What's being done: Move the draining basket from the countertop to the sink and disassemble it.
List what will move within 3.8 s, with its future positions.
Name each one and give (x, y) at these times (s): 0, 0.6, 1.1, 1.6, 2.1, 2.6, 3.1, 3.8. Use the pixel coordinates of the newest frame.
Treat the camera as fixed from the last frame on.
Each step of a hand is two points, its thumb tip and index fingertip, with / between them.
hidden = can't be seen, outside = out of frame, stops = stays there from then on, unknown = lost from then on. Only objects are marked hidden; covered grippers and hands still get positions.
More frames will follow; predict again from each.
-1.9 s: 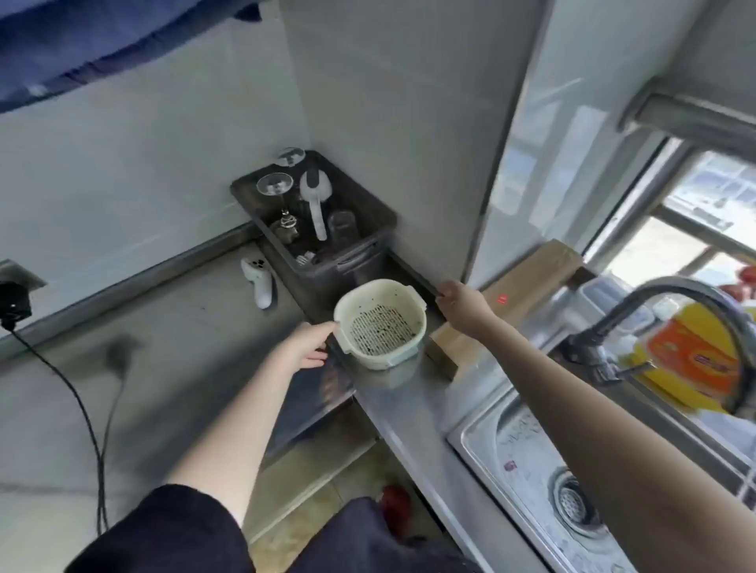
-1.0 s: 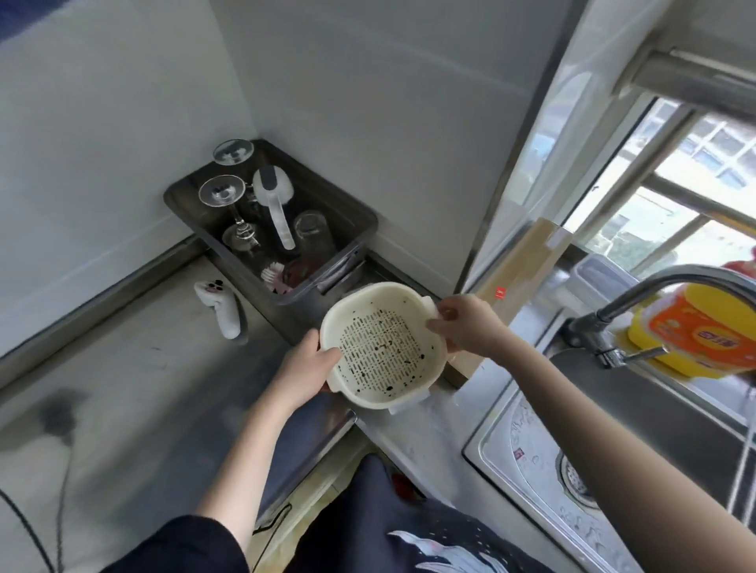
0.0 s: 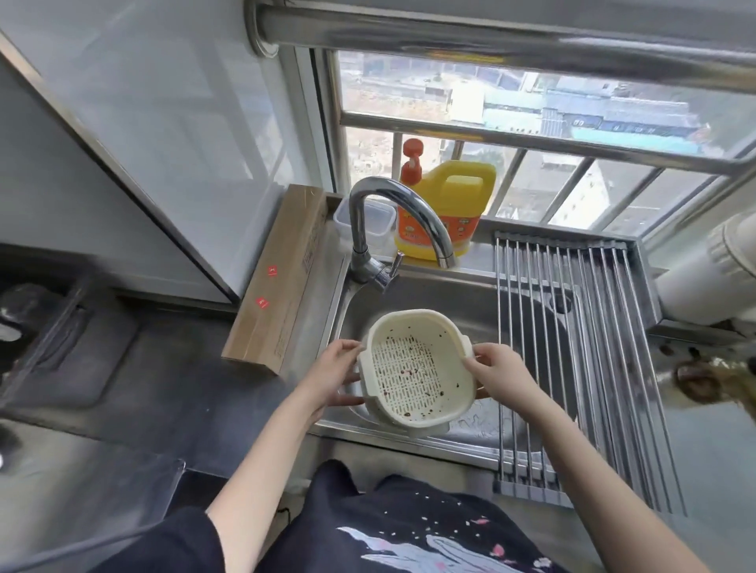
cream perforated draining basket: (417, 366) (434, 340) (460, 324) (461, 328) (460, 344) (422, 365) (427, 350) (421, 340)
pale green perforated draining basket: (380, 410) (392, 346) (423, 327) (423, 331) (425, 347) (390, 382) (391, 362) (395, 370)
transparent plastic container: (419, 430) (385, 389) (381, 360) (390, 369) (393, 371) (387, 357) stops
left hand: (362, 347)/(365, 350) (354, 352)/(357, 365) (337, 344)/(341, 350) (360, 348)/(362, 341) (369, 344)/(373, 328) (405, 310)/(394, 322) (405, 304)/(394, 322) (390, 307)/(378, 316)
right hand: (464, 356)/(458, 368) (468, 351)/(458, 366) (476, 369)/(474, 365) (470, 369)/(470, 368) (467, 390)/(467, 385) (455, 393)/(448, 400) (460, 385)/(453, 391) (457, 363)/(460, 367)

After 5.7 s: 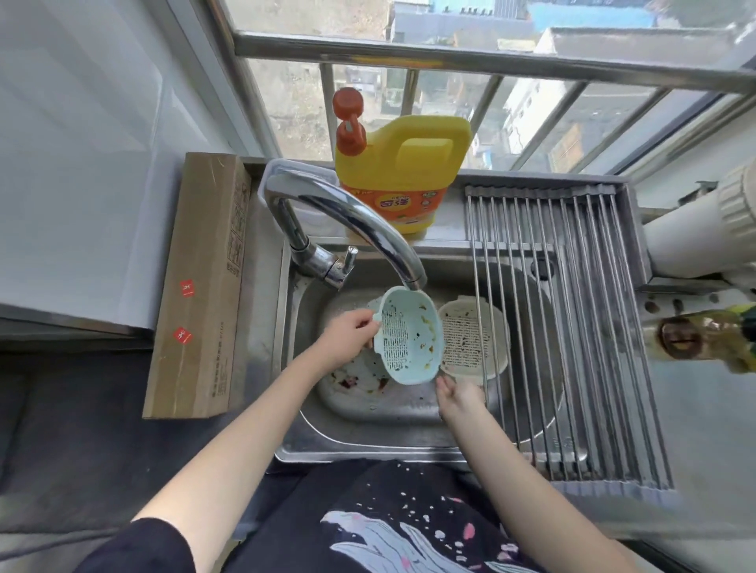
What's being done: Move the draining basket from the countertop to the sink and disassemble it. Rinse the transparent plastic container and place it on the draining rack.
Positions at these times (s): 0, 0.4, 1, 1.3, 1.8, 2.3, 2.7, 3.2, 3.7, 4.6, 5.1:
pale green perforated draining basket: (409, 337) (419, 384) (480, 402) (493, 393) stops
transparent plastic container: (359, 371) (359, 371) (359, 371) (359, 371) (368, 358) (381, 365) (381, 360) (403, 372) (411, 383) (396, 303) (407, 234)
left hand: (377, 321)/(376, 337) (379, 348)/(383, 357) (445, 397)/(454, 404) (459, 398)/(455, 423) (334, 355)/(314, 340) (349, 362)/(342, 368) (330, 405)/(348, 398) (340, 377)/(351, 398) (362, 400)/(378, 416) (318, 287)/(320, 298) (324, 234)/(326, 245)

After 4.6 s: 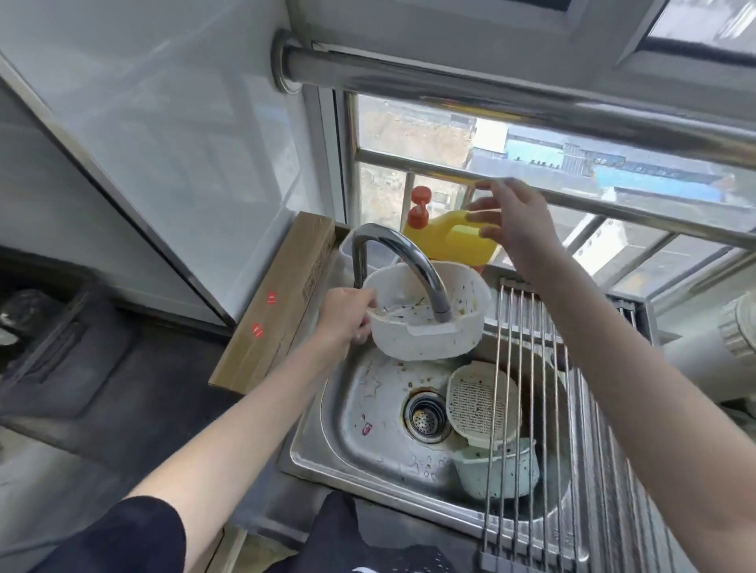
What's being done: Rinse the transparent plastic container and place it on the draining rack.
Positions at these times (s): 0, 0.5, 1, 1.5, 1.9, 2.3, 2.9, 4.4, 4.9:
transparent plastic container: (426, 311) (442, 278) (433, 311) (398, 377) (407, 382) (418, 386) (415, 381) (444, 372) (455, 378)
chrome faucet lever: hidden hidden hidden (394, 303) (398, 307) (400, 315) stops
left hand: (373, 304)/(373, 310) (386, 271)/(386, 276) (385, 298)/(373, 323) (354, 380)/(346, 387) (364, 382)/(357, 387) (373, 388)/(366, 393) (372, 380)/(361, 385) (403, 382)/(398, 378) (409, 386)/(406, 380)
right hand: (495, 184)/(474, 190) (403, 176)/(389, 186) (444, 144)/(429, 154) (393, 310)/(385, 300) (400, 304)/(396, 307) (406, 317)/(404, 317) (411, 320)/(407, 320) (456, 373)/(439, 342) (442, 399)/(434, 355)

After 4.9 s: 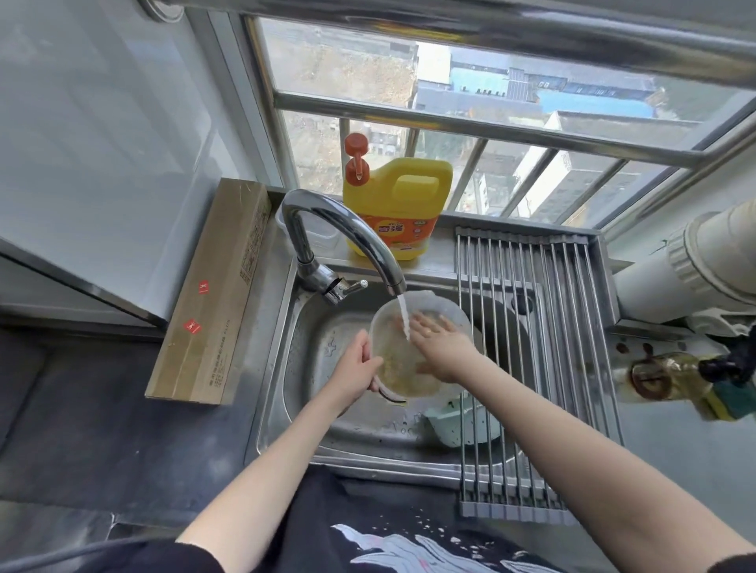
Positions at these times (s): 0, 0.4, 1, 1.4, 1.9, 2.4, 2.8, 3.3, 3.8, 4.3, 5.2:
transparent plastic container: (419, 344) (417, 344) (421, 344) (406, 343) (397, 338) (406, 343) (404, 348) (401, 348) (389, 336) (401, 344) (398, 354)
left hand: (373, 358)/(368, 354) (375, 353)/(369, 344) (371, 360)/(381, 316) (362, 349)/(371, 304) (353, 341)/(363, 296) (361, 360)/(370, 316) (361, 364)/(373, 324) (360, 342)/(371, 303) (349, 333)/(356, 294) (351, 362)/(361, 327) (357, 356)/(370, 321)
right hand: (409, 364)/(396, 321) (408, 363)/(384, 330) (410, 373)/(394, 337) (406, 348)/(388, 312) (401, 346)/(404, 310) (412, 353)/(393, 321) (423, 355)/(398, 345) (401, 367)/(377, 338) (401, 359)/(402, 339) (389, 351)/(385, 330) (410, 356)/(379, 335)

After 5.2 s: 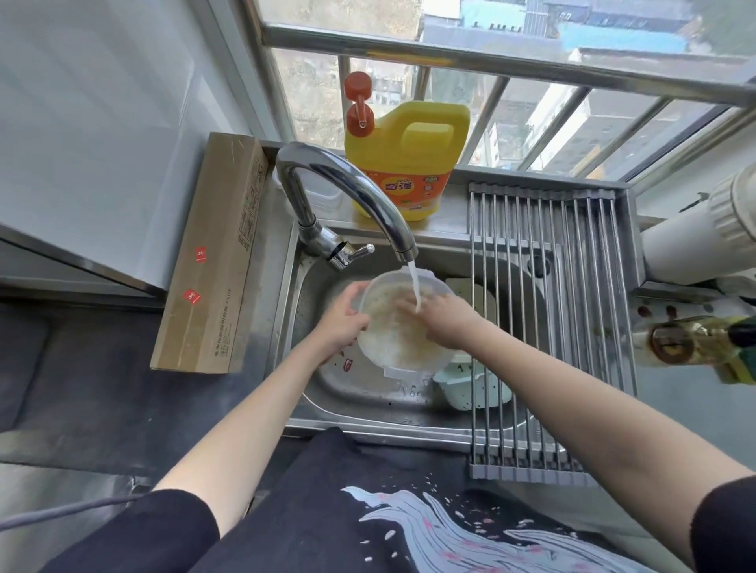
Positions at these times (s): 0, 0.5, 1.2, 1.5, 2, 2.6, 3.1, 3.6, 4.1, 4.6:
transparent plastic container: (408, 321) (410, 315) (411, 291) (426, 279) (404, 293) (420, 350) (366, 363) (368, 342) (398, 298) (394, 308)
left hand: (365, 323)/(377, 287) (365, 322)/(375, 287) (370, 300)/(370, 266) (387, 302)/(388, 311) (355, 295)/(346, 319) (370, 358)/(364, 367) (350, 289)/(330, 318) (369, 280)/(350, 304) (367, 327)/(362, 354) (353, 301)/(345, 322)
right hand: (420, 323)/(387, 301) (424, 320)/(397, 303) (460, 277)/(463, 290) (476, 271)/(478, 286) (435, 308)/(431, 314) (465, 315)/(470, 326) (412, 403)/(425, 385) (412, 372)/(410, 373) (438, 296)/(450, 316) (421, 337)/(418, 359)

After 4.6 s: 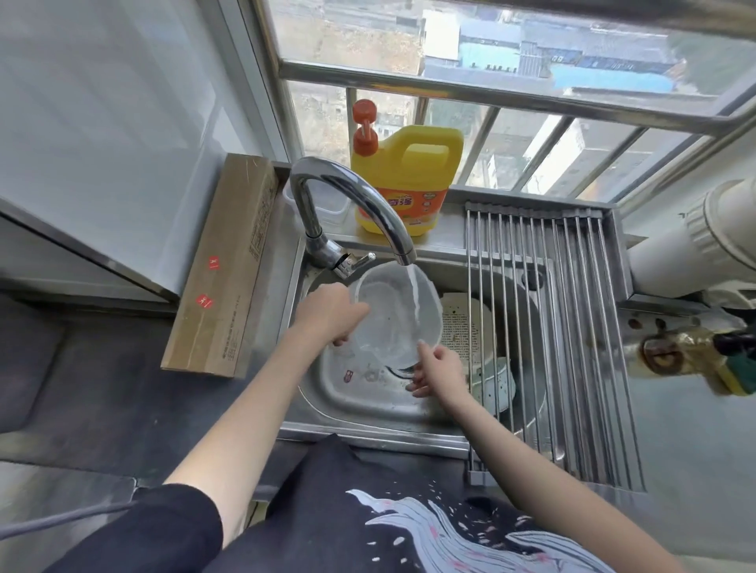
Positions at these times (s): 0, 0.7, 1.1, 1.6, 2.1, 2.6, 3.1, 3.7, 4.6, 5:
transparent plastic container: (395, 314) (410, 322) (383, 340) (417, 334) (408, 332) (395, 326) (411, 324) (402, 332) (410, 339) (413, 310)
left hand: (355, 306)/(348, 326) (363, 320)/(359, 336) (354, 296)/(339, 304) (364, 288)/(363, 316) (332, 298)/(335, 315) (340, 293)/(343, 313) (356, 297)/(351, 318) (365, 323)/(359, 325) (370, 315)/(366, 317) (375, 287)/(365, 288)
right hand: (420, 344)/(418, 365) (452, 332)/(446, 348) (425, 312)/(431, 314) (459, 304)/(456, 301) (450, 328)/(443, 326) (443, 312)/(438, 322) (456, 312)/(451, 321) (441, 311)/(439, 312) (456, 314)/(453, 328) (455, 320)/(462, 313)

